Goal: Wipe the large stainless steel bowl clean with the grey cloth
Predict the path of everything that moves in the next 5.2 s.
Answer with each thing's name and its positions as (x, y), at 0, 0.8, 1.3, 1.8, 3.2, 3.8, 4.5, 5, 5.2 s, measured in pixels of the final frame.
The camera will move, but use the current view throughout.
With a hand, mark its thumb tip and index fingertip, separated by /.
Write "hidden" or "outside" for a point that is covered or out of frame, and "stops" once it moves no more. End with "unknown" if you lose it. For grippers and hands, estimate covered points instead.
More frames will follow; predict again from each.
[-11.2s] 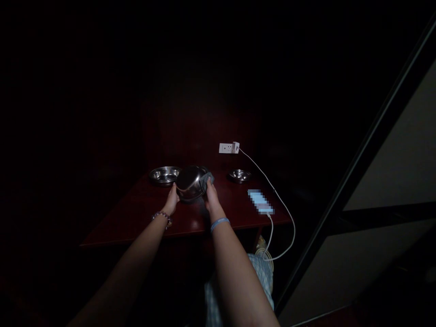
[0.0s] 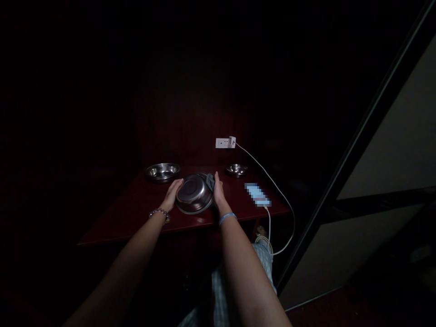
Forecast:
large stainless steel bowl: (194, 194) (194, 194) (194, 195) (194, 196) (198, 187) (198, 182) (193, 182) (191, 187) (192, 188)
right hand: (215, 171)/(209, 177) (208, 173)/(206, 180) (215, 172)/(207, 181) (211, 176)/(208, 186) (220, 175)/(213, 179) (218, 172)/(209, 175) (210, 173)/(202, 176) (213, 175)/(203, 178) (213, 176)/(204, 180)

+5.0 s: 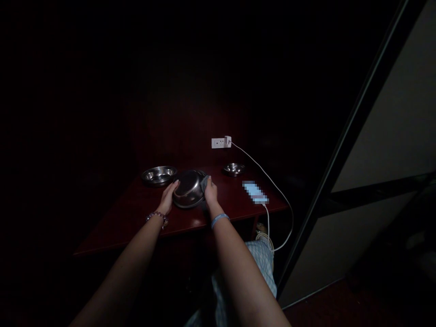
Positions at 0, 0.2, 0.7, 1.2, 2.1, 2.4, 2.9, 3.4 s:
large stainless steel bowl: (189, 189) (189, 190) (191, 195) stops

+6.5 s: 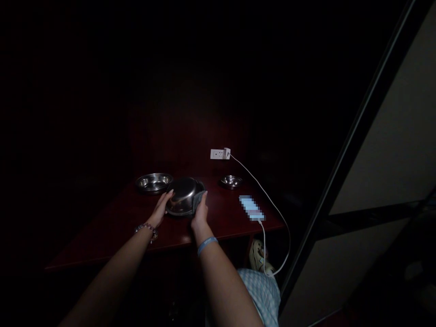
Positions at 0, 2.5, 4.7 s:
large stainless steel bowl: (183, 197) (185, 199) (194, 196)
grey cloth: (198, 200) hidden (209, 197)

